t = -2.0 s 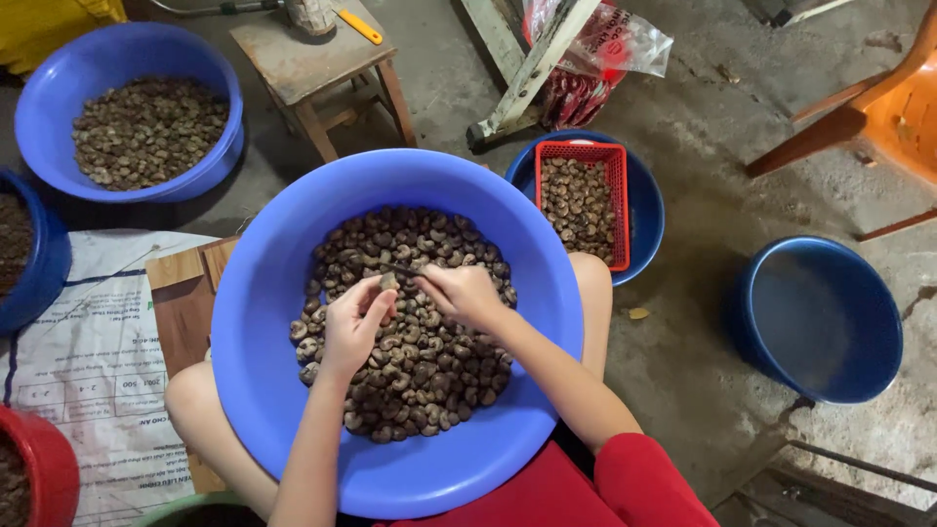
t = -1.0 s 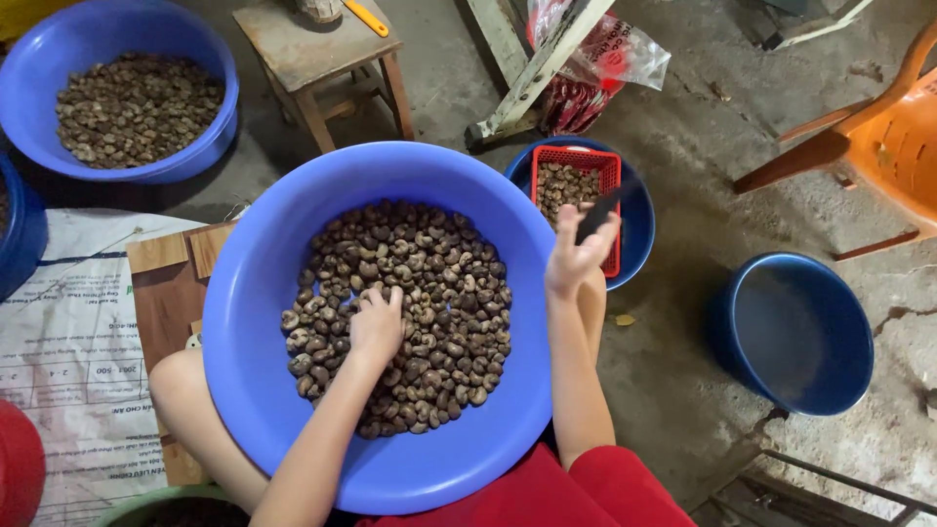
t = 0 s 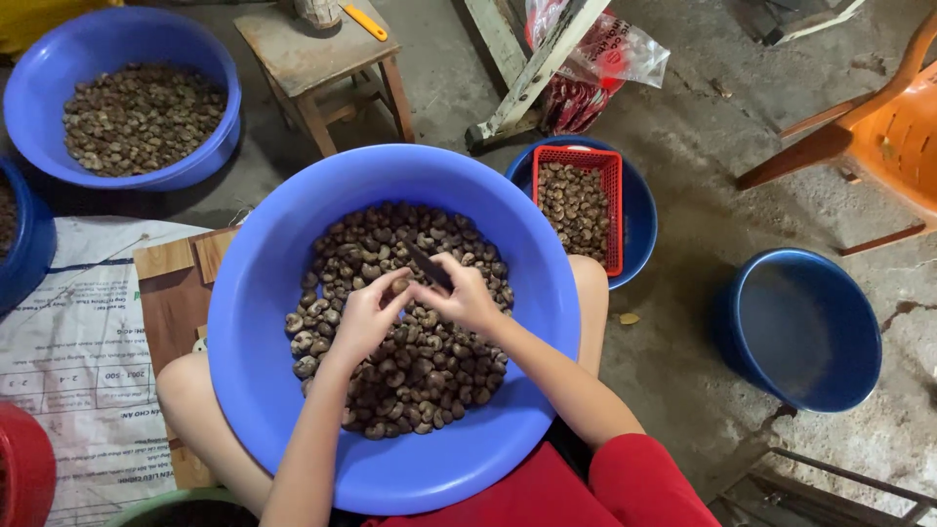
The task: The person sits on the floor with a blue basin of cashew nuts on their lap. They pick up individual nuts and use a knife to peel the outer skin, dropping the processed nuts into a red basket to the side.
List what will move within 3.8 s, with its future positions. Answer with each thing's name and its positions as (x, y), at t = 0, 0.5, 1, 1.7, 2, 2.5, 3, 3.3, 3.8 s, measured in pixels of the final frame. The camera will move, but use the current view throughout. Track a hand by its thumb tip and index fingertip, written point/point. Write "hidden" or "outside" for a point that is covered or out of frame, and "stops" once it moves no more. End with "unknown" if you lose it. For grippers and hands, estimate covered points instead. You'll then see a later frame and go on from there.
brown cashew nut: (408, 281) (418, 289) (389, 267) (407, 291) (412, 281) (391, 277) (406, 290) (407, 280) (386, 269)
left hand: (408, 296)/(408, 270) (413, 296)/(426, 293) (393, 284)/(397, 280) (420, 301)/(413, 284) (415, 294)/(414, 276) (395, 288)/(385, 271) (407, 301)/(402, 282) (403, 296)/(408, 282) (387, 277)/(386, 281)
right hand: (416, 286)/(422, 270) (423, 280)/(427, 273) (425, 281)/(435, 281) (416, 285)/(424, 284) (423, 279)/(424, 277) (427, 283)/(438, 280) (424, 280)/(424, 274) (419, 290)/(418, 279) (426, 277)/(430, 276)

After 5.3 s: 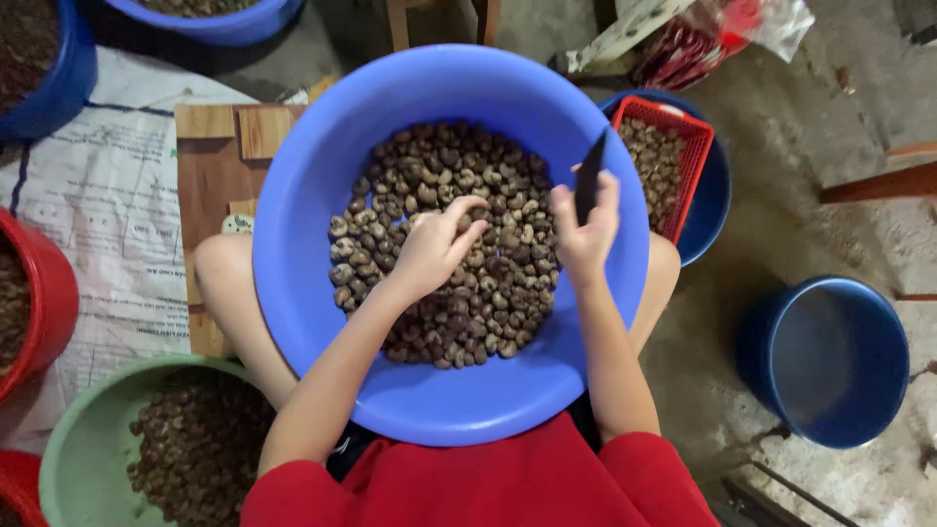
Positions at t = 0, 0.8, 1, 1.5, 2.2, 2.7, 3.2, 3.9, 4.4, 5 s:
black-bladed knife: (589, 181) (511, 194) (513, 194) (488, 214) (499, 208) (483, 210) (502, 201) (488, 206) (532, 198) (606, 169)
brown cashew nut: (480, 215) (479, 213) (480, 209) (465, 209) (474, 234) (457, 195) (464, 207) (462, 204) hidden hidden
left hand: (486, 227)/(482, 209) (479, 227)/(483, 205) (475, 226)/(479, 206) (458, 215)/(465, 208) (484, 246)/(480, 227) (458, 210)/(456, 190) (462, 220)/(460, 198) (456, 212)/(456, 211) (481, 231)/(478, 222) (451, 249)/(441, 225)
right hand: (559, 188)/(580, 173) (492, 212)/(493, 205) (496, 209)/(498, 204) (490, 227)/(497, 226) (490, 215)/(491, 213) (500, 213)/(500, 205) (497, 212)/(499, 210) (491, 217)/(491, 209) (502, 216)/(513, 208) (576, 166)/(600, 159)

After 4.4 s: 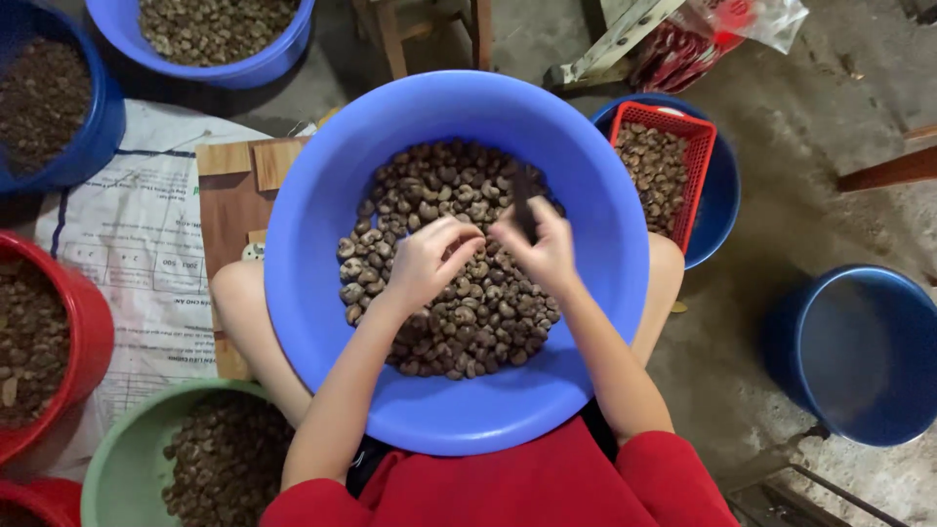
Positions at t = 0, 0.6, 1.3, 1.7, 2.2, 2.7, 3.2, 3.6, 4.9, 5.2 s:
black-bladed knife: (524, 208) (594, 175) (511, 181) (488, 213) (481, 217) (505, 199) (490, 203) (490, 210) (494, 206) (488, 212)
brown cashew nut: hidden hidden (497, 245) (448, 202) (443, 206) (482, 227) (470, 214) (453, 205) (465, 217) (461, 211)
left hand: (475, 242)/(473, 234) (454, 262)/(442, 240) (497, 250)/(491, 244) (448, 214)/(445, 194) (448, 221)/(439, 200) (474, 240)/(475, 236) (461, 226)/(478, 225) (451, 220)/(462, 204) (470, 234)/(475, 218) (461, 230)/(463, 219)
right hand: (496, 227)/(506, 219) (565, 174)/(588, 165) (516, 195)/(522, 192) (489, 221)/(493, 212) (485, 228)/(493, 225) (493, 223)/(490, 215) (496, 217)/(495, 207) (492, 218)/(495, 213) stops

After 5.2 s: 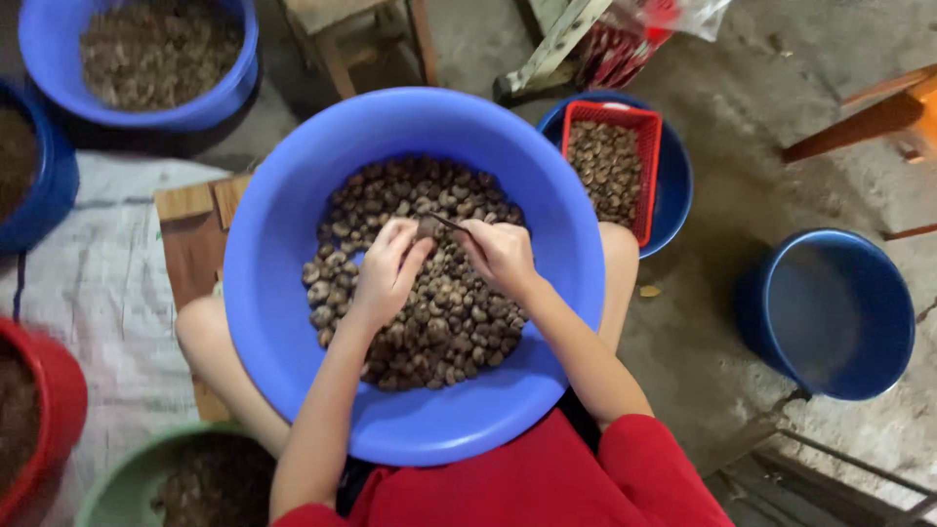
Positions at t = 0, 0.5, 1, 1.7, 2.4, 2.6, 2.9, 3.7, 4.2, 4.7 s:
black-bladed knife: (454, 225) (504, 207) (637, 159) (554, 170) (539, 169) (536, 170) (531, 176) (477, 214) (468, 220) (468, 219)
brown cashew nut: hidden hidden hidden hidden hidden hidden hidden (460, 235) (433, 215) (423, 210)
left hand: (427, 245)/(429, 234) (463, 263)/(449, 240) (466, 275)/(452, 256) (470, 268)/(481, 249) (444, 304)/(465, 277) (445, 276)/(453, 232) (410, 247)/(398, 233) (462, 246)/(462, 230) (432, 228)/(441, 224) (417, 222)/(430, 222)
right hand: (459, 235)/(461, 230) (481, 215)/(490, 213) (625, 170)/(642, 157) (544, 168)/(551, 169) (530, 174)/(539, 172) (530, 175)/(539, 173) (526, 182)/(533, 176) (464, 228)/(472, 211) (472, 223)/(471, 212) (471, 223)/(474, 219)

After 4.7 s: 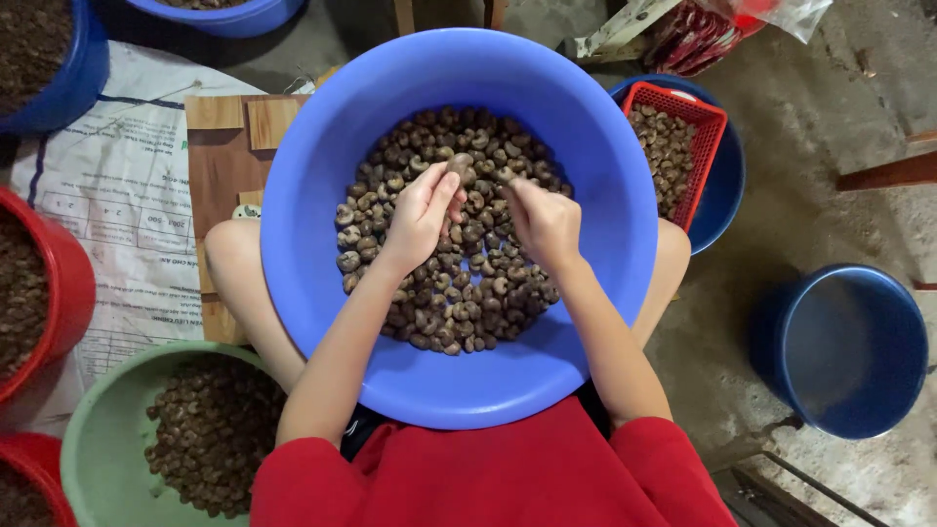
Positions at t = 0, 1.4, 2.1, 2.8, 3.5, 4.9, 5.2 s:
brown cashew nut: (460, 165) (475, 185) (459, 183) (480, 193) (483, 217) (496, 193) (500, 195)
left hand: (452, 177)/(465, 179) (467, 196)/(467, 180) (458, 194)/(454, 177) (479, 208)/(484, 202) (491, 229)/(487, 206) (483, 201)/(488, 196) (492, 211)/(508, 201)
right hand: (507, 187)/(511, 184) (491, 192)/(497, 189) (493, 205)/(504, 203) (496, 199)/(503, 192) (496, 199)/(502, 187) (502, 202)/(504, 188) (508, 204)/(510, 191)

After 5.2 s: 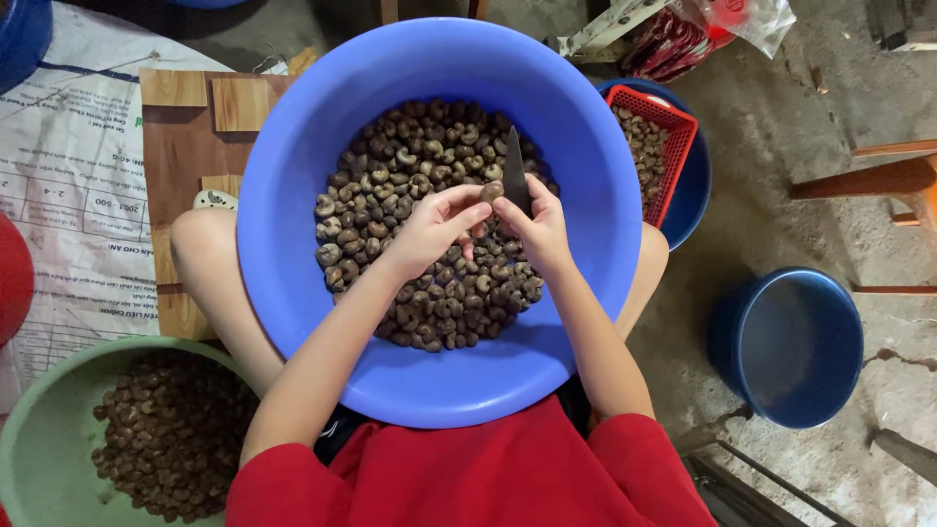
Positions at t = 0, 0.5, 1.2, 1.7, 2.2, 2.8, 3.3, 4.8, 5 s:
black-bladed knife: (515, 177) (492, 184) (500, 176) (498, 181) (509, 181) (486, 185) (508, 179) (582, 170) (517, 187)
brown cashew nut: (492, 192) (464, 178) (452, 172) (458, 181) (479, 203) (448, 179) (474, 198) hidden hidden
left hand: (485, 208)/(500, 198) (467, 195)/(465, 176) (452, 190)/(458, 178) (458, 197)/(451, 174) (478, 218)/(477, 192) (450, 194)/(445, 172) (479, 218)/(478, 197) (487, 225)/(482, 206) (495, 219)/(496, 198)
right hand: (499, 201)/(501, 187) (501, 190)/(506, 190) (503, 194)/(508, 200) (502, 193)/(512, 199) (490, 206)/(489, 194) (488, 199)/(501, 204) (491, 203)/(493, 196) (559, 171)/(566, 173) (494, 207)/(505, 189)

